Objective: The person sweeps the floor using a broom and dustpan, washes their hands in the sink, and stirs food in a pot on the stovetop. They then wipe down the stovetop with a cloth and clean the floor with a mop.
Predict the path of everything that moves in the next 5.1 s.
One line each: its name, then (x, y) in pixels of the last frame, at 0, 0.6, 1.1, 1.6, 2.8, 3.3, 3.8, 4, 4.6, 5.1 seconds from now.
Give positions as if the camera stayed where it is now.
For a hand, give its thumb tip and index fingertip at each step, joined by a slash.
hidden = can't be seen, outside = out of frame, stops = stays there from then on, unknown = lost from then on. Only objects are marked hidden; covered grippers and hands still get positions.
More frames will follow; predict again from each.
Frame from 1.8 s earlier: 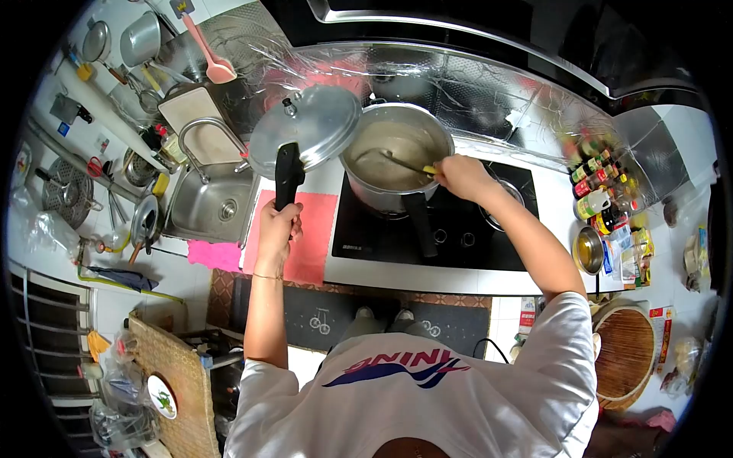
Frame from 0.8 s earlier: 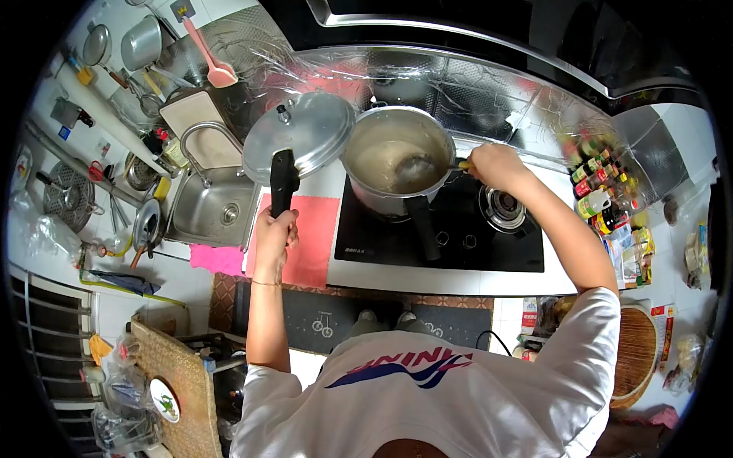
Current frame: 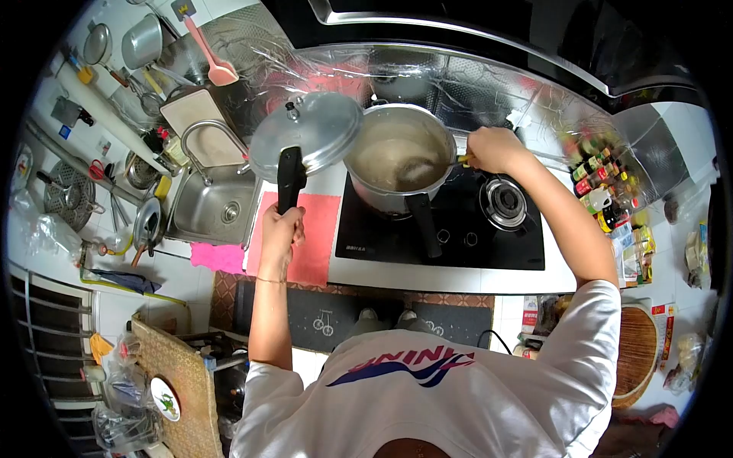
metal pressure cooker lid with black handle: (305, 137) (305, 138) (307, 136) (305, 137) (305, 141) (310, 140) (310, 142) (316, 138) (321, 137) (327, 132)
metal ladle with yellow handle: (444, 164) (440, 159) (435, 162) (437, 165) (413, 169) (425, 141) (462, 159) (454, 142) (437, 145) (449, 174)
left hand: (300, 211)/(299, 212) (302, 210)/(296, 215) (303, 209)/(300, 211) (303, 207)/(300, 214) (300, 209)/(296, 215) (303, 209)/(299, 214) (304, 210)/(303, 217) (309, 209)/(306, 211) (314, 210)/(308, 213) (319, 208)/(314, 212)
right hand: (475, 163)/(479, 155) (473, 173)/(480, 170) (463, 174)/(468, 168) (453, 172)/(451, 174) (437, 190)/(430, 172) (473, 156)/(448, 146) (510, 174)/(488, 162) (498, 159)/(483, 145) (466, 159)/(458, 151) (480, 174)/(473, 171)

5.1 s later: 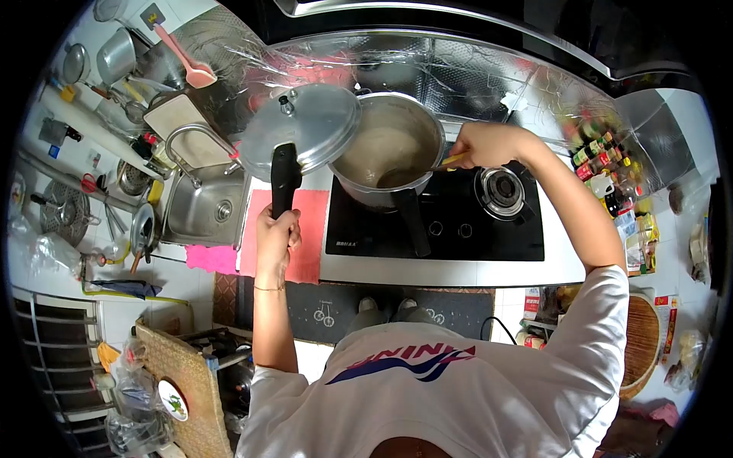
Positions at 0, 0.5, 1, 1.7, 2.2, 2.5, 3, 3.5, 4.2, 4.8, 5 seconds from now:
metal pressure cooker lid with black handle: (299, 133) (311, 125) (320, 122) (320, 131) (320, 134) (320, 135) (315, 137) (305, 139) (330, 125) (326, 130) (327, 131)
metal ladle with yellow handle: (435, 167) (426, 147) (409, 151) (419, 148) (423, 152) stops
left hand: (296, 213)/(291, 217) (302, 206)/(299, 209) (310, 203)/(304, 206) (309, 214)/(305, 218) (314, 215)/(310, 220) (315, 216)/(310, 222) (314, 220)/(308, 226) (300, 224)/(297, 226) (333, 213)/(329, 212) (334, 217)/(328, 213) (335, 219)/(330, 215)
right hand: (468, 167)/(461, 163) (458, 165)/(450, 154) (442, 169)/(432, 155) (452, 164)/(441, 149) (455, 167)/(449, 151) (448, 170)/(448, 154) (493, 145)/(488, 149) (508, 197)/(494, 202) (494, 196)/(486, 205) (481, 193)/(477, 202) (481, 193)/(476, 201)

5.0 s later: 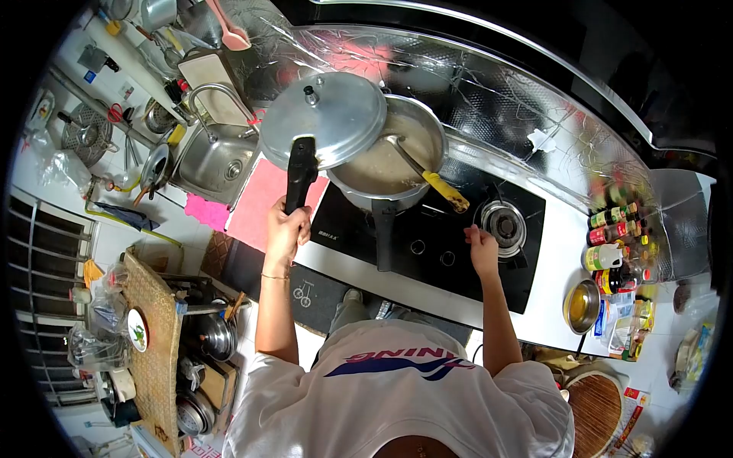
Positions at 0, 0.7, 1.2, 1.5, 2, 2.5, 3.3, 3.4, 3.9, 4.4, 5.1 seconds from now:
right hand: (473, 225)/(468, 232) (464, 232)/(458, 238) (460, 236)/(455, 239) (460, 234)/(457, 237) (454, 236)/(449, 236) (449, 238)/(446, 240) (447, 243)/(445, 245) stops

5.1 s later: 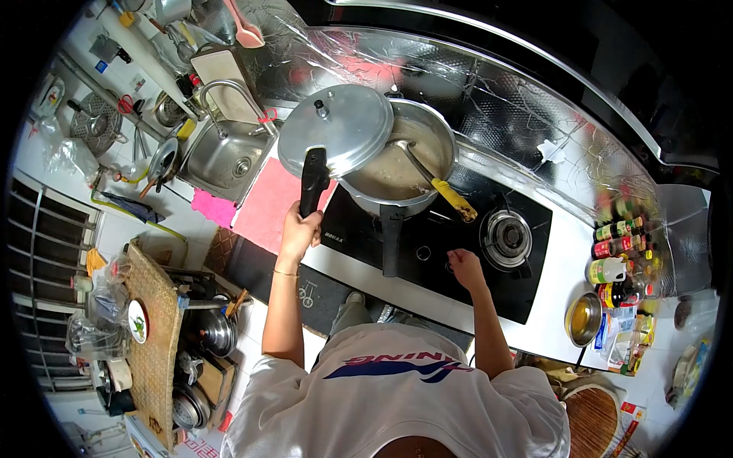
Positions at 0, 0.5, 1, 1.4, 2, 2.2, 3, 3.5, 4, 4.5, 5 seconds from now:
right hand: (451, 252)/(451, 258) (451, 252)/(451, 260) (450, 256)/(450, 261) (450, 254)/(451, 260) (450, 237)/(460, 228) (453, 225)/(475, 206) (452, 207)/(460, 190) stops

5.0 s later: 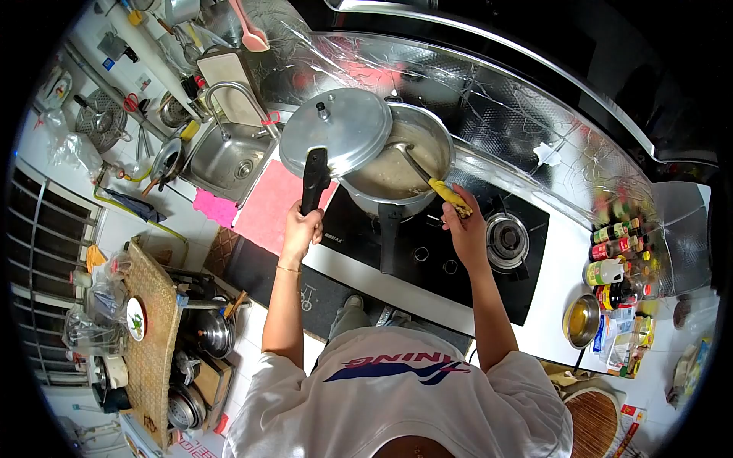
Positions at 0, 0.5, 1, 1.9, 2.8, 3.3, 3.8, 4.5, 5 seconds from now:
metal pressure cooker lid with black handle: (334, 137) (335, 137) (334, 137) (387, 145) stops
metal ladle with yellow handle: (428, 180) (428, 179) (429, 179) (452, 176) (455, 176) (461, 178) stops
left hand: (319, 214)/(317, 209) (320, 212)/(317, 209) (322, 212)/(318, 208) (356, 224)/(353, 218) (357, 216)/(349, 207) (340, 213)/(339, 202) (365, 261)/(367, 257) (367, 302)/(366, 293) (373, 303)/(373, 294)
right hand: (447, 207)/(453, 188) (447, 206)/(453, 188) (447, 207)/(451, 190) (469, 192)/(475, 181) (472, 192)/(479, 182) (442, 217)/(443, 210) (422, 266)/(419, 246) (413, 256)/(428, 250) (414, 249)/(427, 255)

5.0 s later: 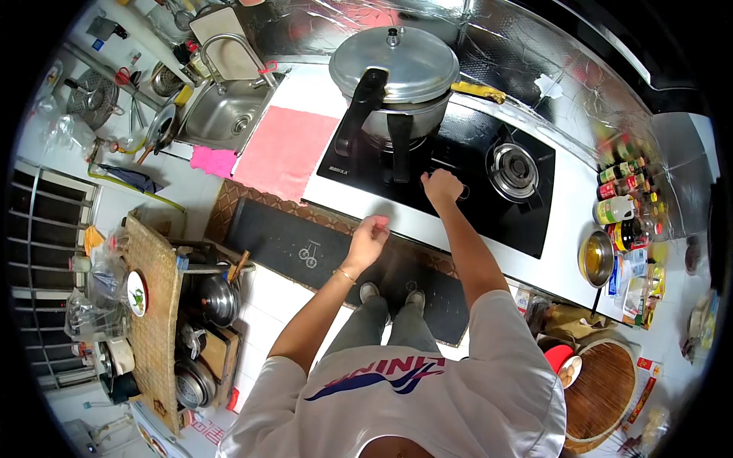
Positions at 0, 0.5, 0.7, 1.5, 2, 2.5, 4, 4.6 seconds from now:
large salmon-pink cloth: (284, 153) (284, 153) (284, 153) (281, 149) (323, 180) (373, 200) (434, 187) (438, 223)
left hand: (385, 231)/(385, 221) (365, 210)/(368, 199) (362, 198)/(364, 188) (309, 147)/(303, 131) (344, 162)/(341, 155) (408, 199)/(404, 184) (458, 161)/(455, 150) (451, 232)/(451, 226)
right hand: (424, 175)/(437, 182) (426, 172)/(439, 181) (425, 172)/(439, 185) (430, 180)/(435, 198) (475, 236)/(474, 240) (504, 251)/(502, 250) stops

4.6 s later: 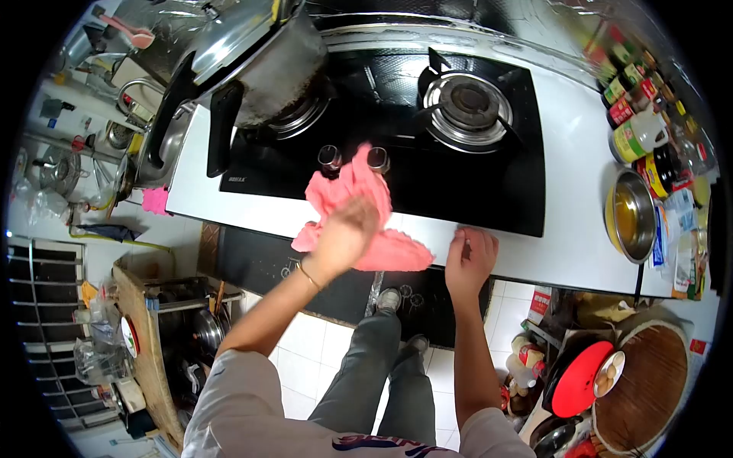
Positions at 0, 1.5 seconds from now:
large salmon-pink cloth: (357, 215) (537, 246)
left hand: (373, 224)/(372, 214) (559, 249)/(560, 217)
right hand: (463, 234)/(463, 234) (568, 310)/(560, 307)

